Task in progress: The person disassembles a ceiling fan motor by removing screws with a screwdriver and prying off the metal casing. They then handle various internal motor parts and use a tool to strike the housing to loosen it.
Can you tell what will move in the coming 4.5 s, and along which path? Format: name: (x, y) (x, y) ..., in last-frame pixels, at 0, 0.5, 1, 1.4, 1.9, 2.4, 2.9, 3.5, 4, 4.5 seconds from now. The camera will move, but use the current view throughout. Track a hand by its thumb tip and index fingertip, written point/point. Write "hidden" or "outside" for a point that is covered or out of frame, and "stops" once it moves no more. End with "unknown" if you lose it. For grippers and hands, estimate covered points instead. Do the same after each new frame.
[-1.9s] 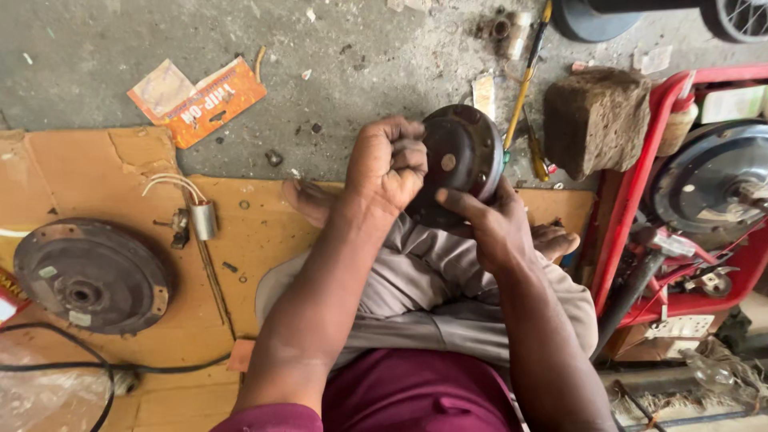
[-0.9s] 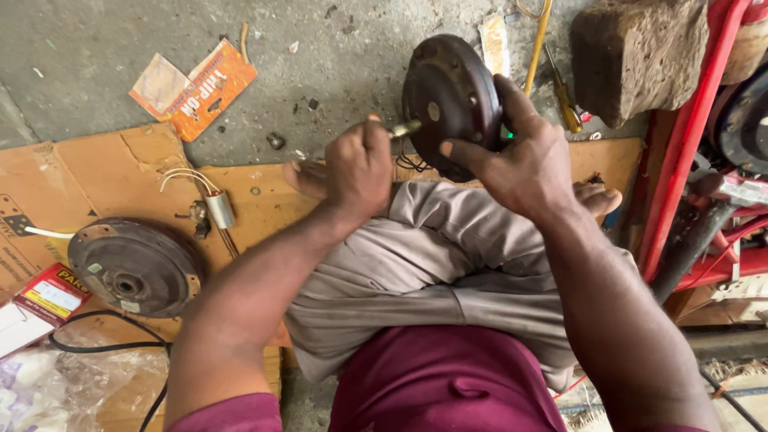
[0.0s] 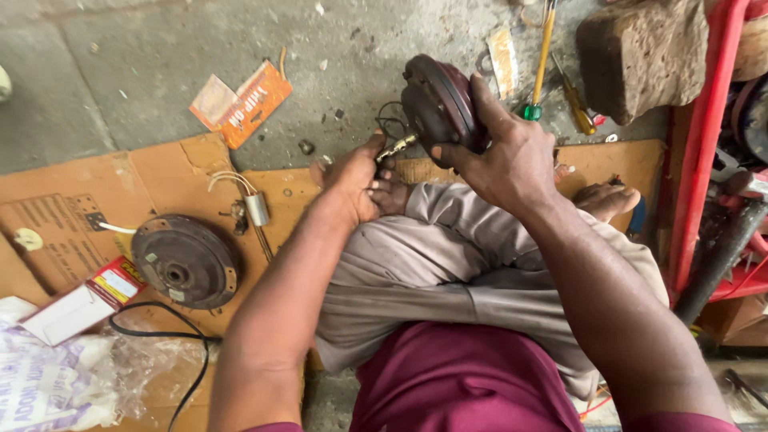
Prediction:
dark maroon ceiling fan motor with shaft: (442, 110) (418, 143) (305, 268) (231, 296) (349, 146) (394, 112) (405, 96) (411, 83) (405, 81) (399, 79)
black plastic spool stand: outside outside outside (607, 54) (413, 88) hidden hidden hidden hidden hidden
left hand: (377, 135)/(388, 160) (372, 111)/(403, 107) (282, 243)/(321, 200) (157, 302)/(190, 222) (334, 137)/(275, 66) (414, 141)/outside (436, 186)/(390, 31) (440, 171)/(402, 20) (430, 178)/(404, 25) (430, 178)/(398, 28)
right hand: (439, 153)/(480, 73) (439, 186)/(471, 120) outside (666, 112)/(662, 105) (442, 131)/(436, 120) (526, 145)/(531, 113) (413, 126)/(413, 109) (443, 191)/(435, 197) (460, 129)/(463, 95) (451, 242)/(454, 251)

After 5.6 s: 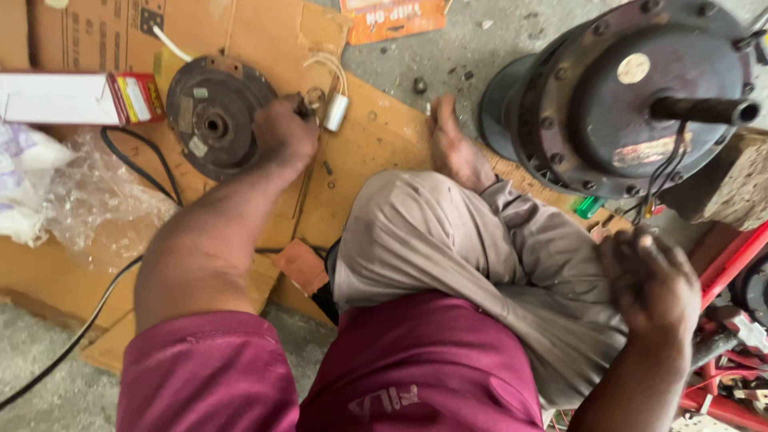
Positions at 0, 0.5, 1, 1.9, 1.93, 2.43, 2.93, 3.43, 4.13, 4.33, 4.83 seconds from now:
small metal capacitor clamp bracket: (312, 104) (300, 126) (565, 236) (724, 26) (722, 25) (701, 91) (682, 149) (666, 199) (755, 181) (741, 158) (762, 170)
small yellow-handled screwdriver: (671, 192) (671, 192) (653, 200) outside outside outside (753, 239) outside outside outside outside
left hand: (314, 108)/(308, 104) (304, 155)/(298, 128) (531, 239)/(558, 211) (647, 46)/(640, 9) (647, 45)/(640, 9) (644, 52)/(630, 42) unknown
right hand: (644, 242)/(639, 229) (648, 229)/(653, 223) (635, 209)/(654, 200) (726, 140)/(751, 104) (724, 141)/(754, 107) (683, 132)/(732, 99) outside outside (745, 221)/(750, 193) (753, 242)/outside (723, 260)/(730, 247)

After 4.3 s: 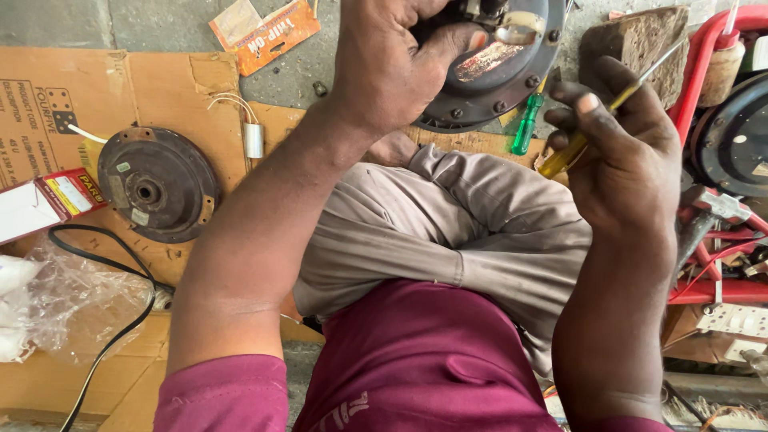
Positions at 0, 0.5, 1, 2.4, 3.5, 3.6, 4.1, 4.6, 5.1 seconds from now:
small metal capacitor clamp bracket: (494, 19) (504, 22) (506, 21) (512, 19) (498, 22) (498, 29) (500, 28) (507, 30) (494, 36)
small yellow-handled screwdriver: (600, 118) (553, 100) (524, 104) (549, 96) (544, 101) (549, 95) (564, 79) (572, 106) (554, 111)
left hand: (481, 33)/(451, 30) (491, 37)/(484, 20) (488, 40)/outside (505, 47)/(495, 29) (500, 46)/(478, 45) (498, 48)/(476, 46) (497, 49)/(480, 44) (509, 61)/outside (505, 52)/outside
right hand: (590, 99)/(599, 62) (572, 125)/(574, 112) (520, 135)/(533, 107) (539, 116)/(558, 89) (554, 101)/(545, 112) (550, 109)/(554, 93) (574, 83)/(563, 87) (555, 131)/(573, 96) (534, 138)/(554, 112)

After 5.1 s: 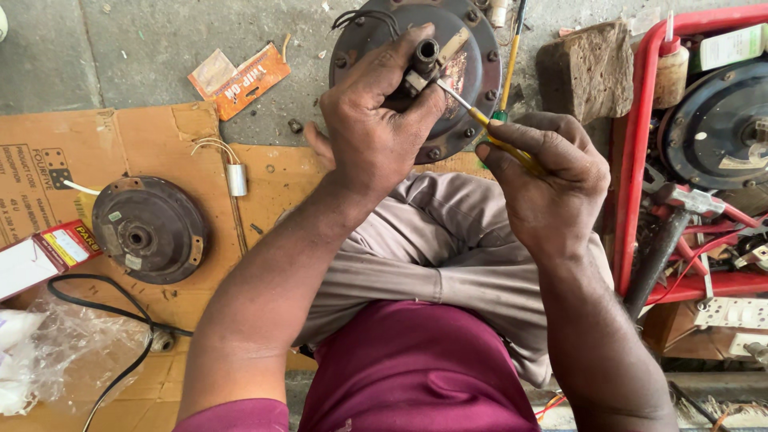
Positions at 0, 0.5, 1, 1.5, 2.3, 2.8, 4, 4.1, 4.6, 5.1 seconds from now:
dark maroon ceiling fan motor with shaft: (416, 77) (416, 77) (416, 77) (416, 77) (416, 77) (415, 83) (392, 77) (393, 71) (342, 92) (342, 92)
small metal capacitor clamp bracket: (426, 68) (426, 66) (426, 68) (427, 59) (417, 55) (440, 67) (447, 70) (447, 70) (447, 70) (441, 55)
small yellow-handled screwdriver: (492, 127) (488, 122) (478, 117) (484, 117) (479, 104) (531, 75) (519, 138) (526, 134) (518, 115) (508, 89)
silver cylindrical capacitor with white wires: (236, 180) (236, 180) (236, 180) (236, 180) (236, 180) (236, 180) (240, 162) (241, 160) (196, 137) (343, 56)
left hand: (440, 80)/(424, 25) (441, 76)/(426, 31) (440, 78)/(426, 35) (443, 71)/(427, 34) (436, 57)/(427, 15) (470, 77)/(448, 45) (265, 137)/(244, 136) (261, 160)/(240, 165) (209, 141)/(199, 129) (359, 71)/(353, 39)
right hand: (482, 153)/(494, 128) (483, 142)/(497, 123) (489, 125)/(497, 118) (503, 110)/(500, 116) (494, 104)/(494, 104) (511, 52)/(499, 79) (505, 119)/(498, 126) (500, 115)/(501, 119) (504, 23)/(519, 16) (449, 102)/(459, 51)

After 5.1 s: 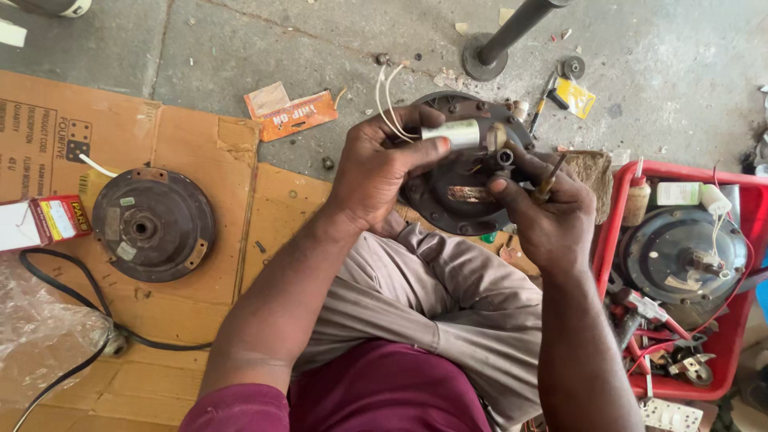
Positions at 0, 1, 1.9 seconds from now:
small metal capacitor clamp bracket: (498, 149) (500, 136) (487, 120)
small yellow-handled screwdriver: (546, 186) (539, 179) (546, 203)
silver cylindrical capacitor with white wires: (451, 134) (483, 123) (467, 120)
left hand: (441, 145)/(440, 121) (468, 133)/(459, 112) (402, 161)/(404, 141)
right hand: (498, 184)/(512, 150) (497, 166)/(503, 139) (506, 193)/(505, 189)

